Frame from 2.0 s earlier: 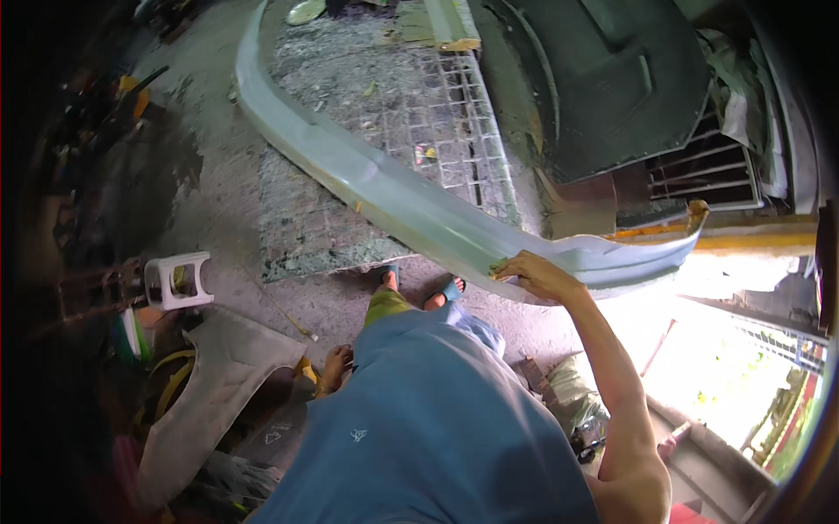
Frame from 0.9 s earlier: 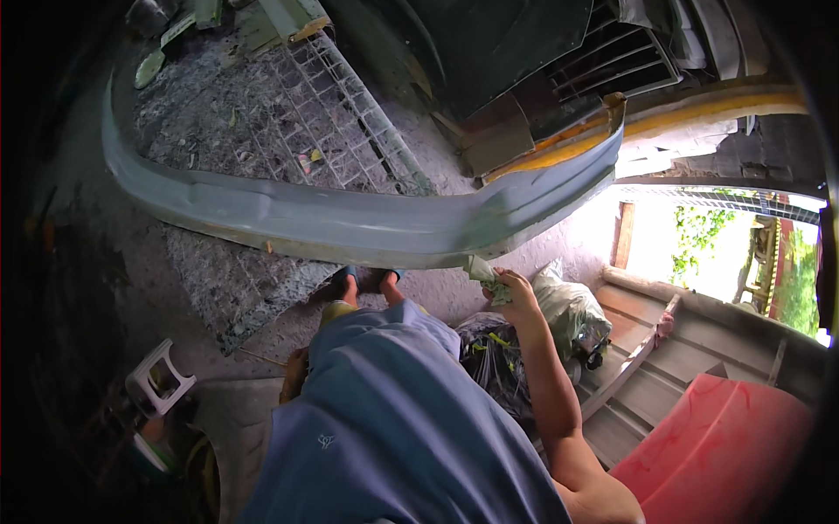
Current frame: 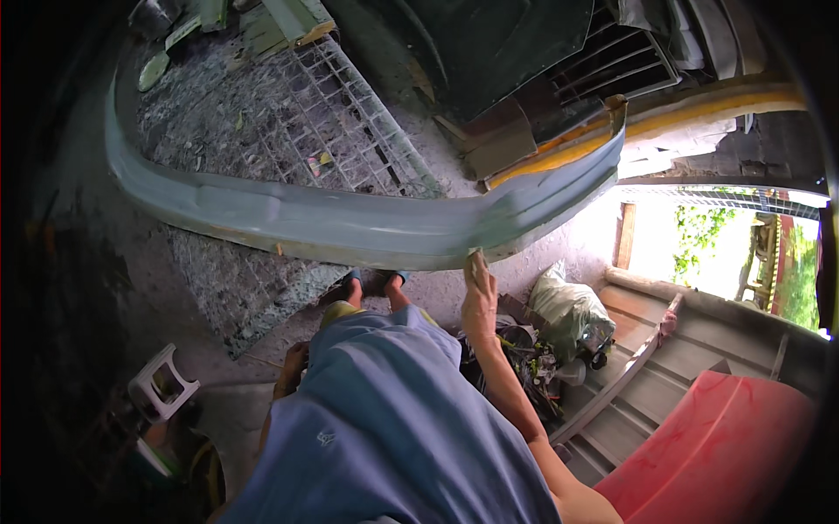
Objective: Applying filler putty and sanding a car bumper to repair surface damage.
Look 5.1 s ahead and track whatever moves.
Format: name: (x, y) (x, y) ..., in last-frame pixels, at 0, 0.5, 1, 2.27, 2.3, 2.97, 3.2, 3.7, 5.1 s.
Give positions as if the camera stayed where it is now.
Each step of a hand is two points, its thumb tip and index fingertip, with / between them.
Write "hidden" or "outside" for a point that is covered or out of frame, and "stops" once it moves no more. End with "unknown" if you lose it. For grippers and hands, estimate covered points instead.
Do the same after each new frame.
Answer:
small pale green rag: (473, 255) (422, 255) (482, 257) (427, 223) (445, 224) (224, 199) (273, 208) (307, 185) (457, 223)
left hand: (308, 343)/(312, 343) (303, 344)/(307, 344) (302, 348)/(307, 348) (353, 358)/(359, 356) (360, 356)/(366, 355) (378, 363)/(383, 359) (363, 360)/(367, 356) (363, 362)/(367, 359) (370, 349)/(376, 346)
right hand: (475, 289)/(468, 258) (424, 292)/(417, 260) (491, 288)/(476, 258) (440, 223)/(411, 229) (461, 225)/(433, 228) (250, 196)/(229, 200) (295, 199)/(272, 205) (342, 187)/(317, 195) (463, 207)/(443, 218)

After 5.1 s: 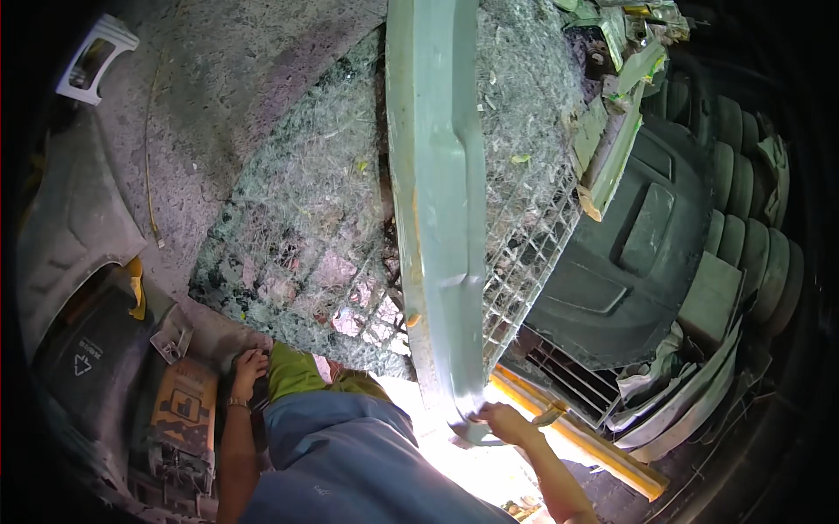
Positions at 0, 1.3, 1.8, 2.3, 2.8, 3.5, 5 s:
small pale green rag: (476, 418) (444, 359) (458, 317) (475, 262) (418, 83) (468, 90) (429, 233)
left hand: (259, 352)/(263, 352) (245, 349)/(249, 350) (250, 355)/(253, 356) (246, 351)/(248, 350) (234, 359)/(238, 362) (239, 351)/(242, 352) (240, 347)/(241, 343)
right hand: (490, 416)/(472, 405) (457, 376)/(446, 345) (480, 328)/(468, 282) (487, 284)/(479, 252) (434, 117)/(421, 90) (473, 111)/(459, 97) (437, 240)/(423, 223)

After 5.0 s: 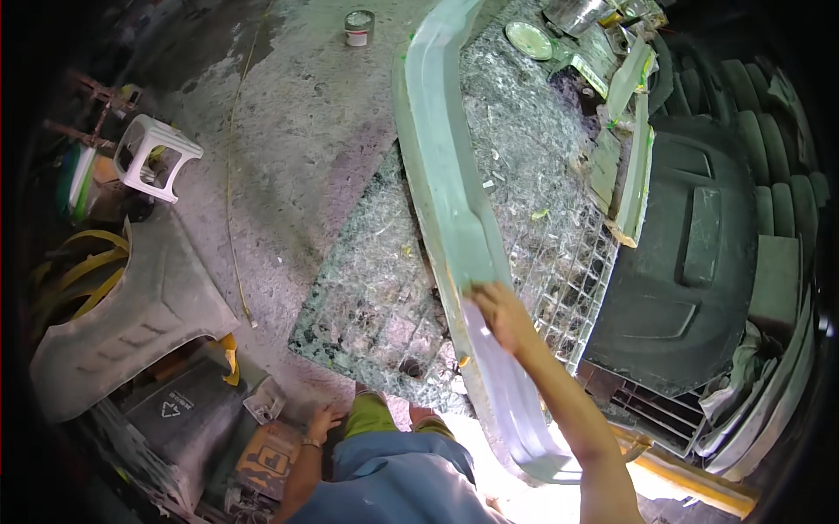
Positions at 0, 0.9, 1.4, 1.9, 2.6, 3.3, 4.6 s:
small pale green rag: (469, 291) (459, 216) (466, 293) (453, 206) (430, 90) (469, 321) (470, 407)
left hand: (331, 405)/(333, 403) (320, 402)/(323, 404) (323, 405)/(326, 410) (333, 411)/(338, 412) (313, 414)/(317, 415) (332, 410)/(336, 409) (402, 419)/(405, 416)
right hand: (477, 296)/(463, 284) (471, 235)/(456, 218) (474, 312)/(462, 299) (511, 435)/(506, 432) (447, 102)/(439, 89) (483, 352)/(465, 333) (490, 418)/(469, 414)

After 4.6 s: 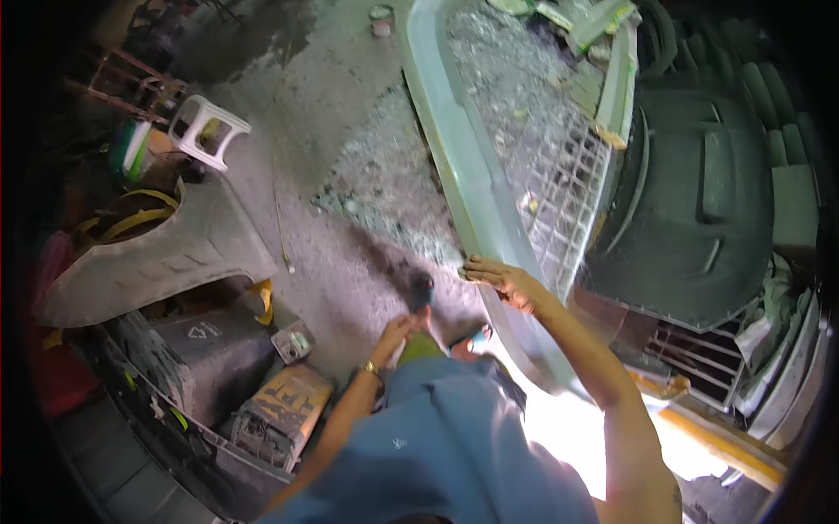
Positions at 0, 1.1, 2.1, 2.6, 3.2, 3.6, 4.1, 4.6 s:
small pale green rag: (467, 271) (536, 371) (563, 388) (570, 387) (633, 429) (608, 437) (615, 420) (615, 417)
left hand: (412, 321)/(416, 321) (479, 355)/(502, 357) (472, 335)/(474, 339) (483, 338)/(484, 341) (516, 368)/(527, 374) (547, 386)/(556, 383) (554, 380)/(561, 377) (627, 408)/(618, 402)
right hand: (490, 290)/(465, 275) (552, 380)/(535, 378) (553, 410)/(566, 392) (554, 410)/(572, 393) (615, 435)/(631, 426) (608, 438)/(619, 424) (612, 424)/(623, 413) (615, 421)/(621, 410)

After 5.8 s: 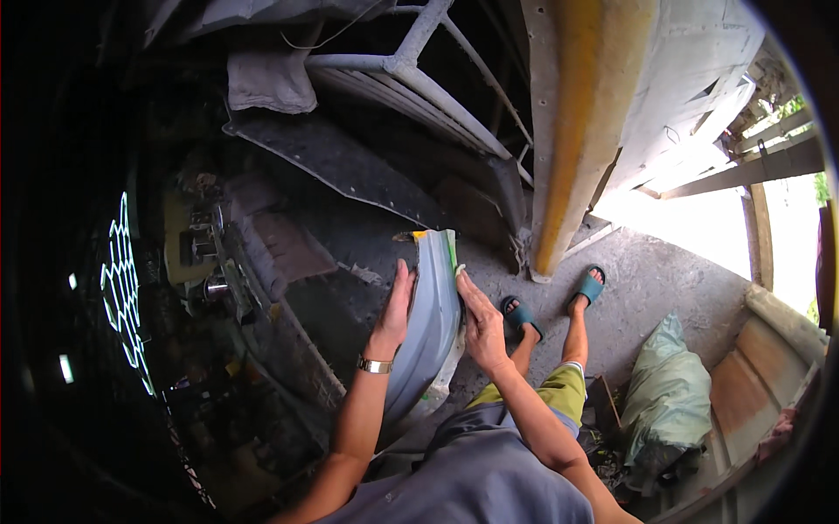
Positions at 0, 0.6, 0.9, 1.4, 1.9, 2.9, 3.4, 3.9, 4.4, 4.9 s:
small pale green rag: (461, 275) (461, 214) (503, 271) (493, 288) (483, 305) (484, 270) (483, 270) (483, 290) (472, 286) (470, 286)
left hand: (398, 263)/(436, 264) (405, 262)/(440, 261) (411, 264)/(444, 262) (422, 265)/(455, 261) (430, 266)/(455, 264) (424, 267)/(451, 263) (422, 268)/(450, 267) (456, 262)/(444, 256) (442, 267)/(427, 252) (438, 268)/(425, 253)
right hand: (472, 301)/(460, 272) (480, 249)/(464, 219) (504, 282)/(503, 256) (497, 294)/(467, 266) (482, 289)/(477, 256) (466, 259)/(474, 265) (465, 267)/(473, 266) (478, 256)/(468, 258) (456, 261)/(458, 267) (451, 263)/(456, 268)

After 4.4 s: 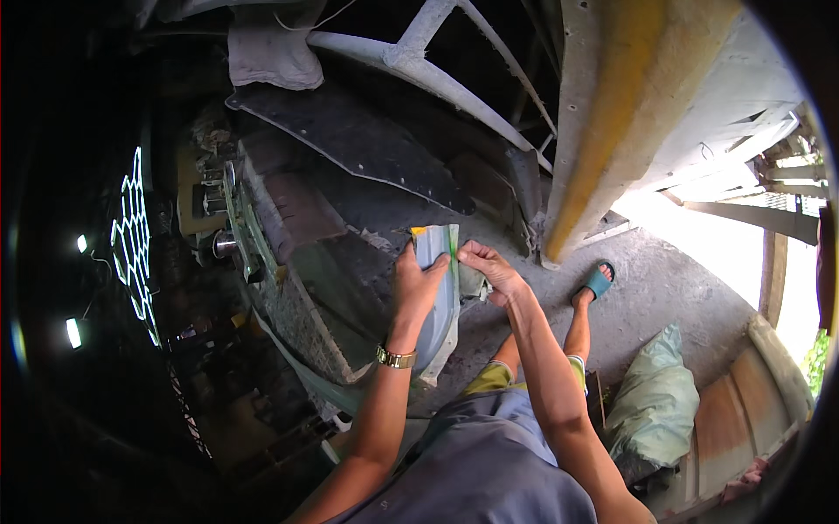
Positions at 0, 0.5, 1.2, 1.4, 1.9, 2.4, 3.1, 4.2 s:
left hand: (444, 258)/(430, 240) (439, 258)/(428, 242) (435, 259)/(433, 248) (423, 257)/(431, 254) (448, 286)/(435, 251) (456, 295)/(445, 254) (454, 294)/(451, 253) (436, 285)/(419, 263)

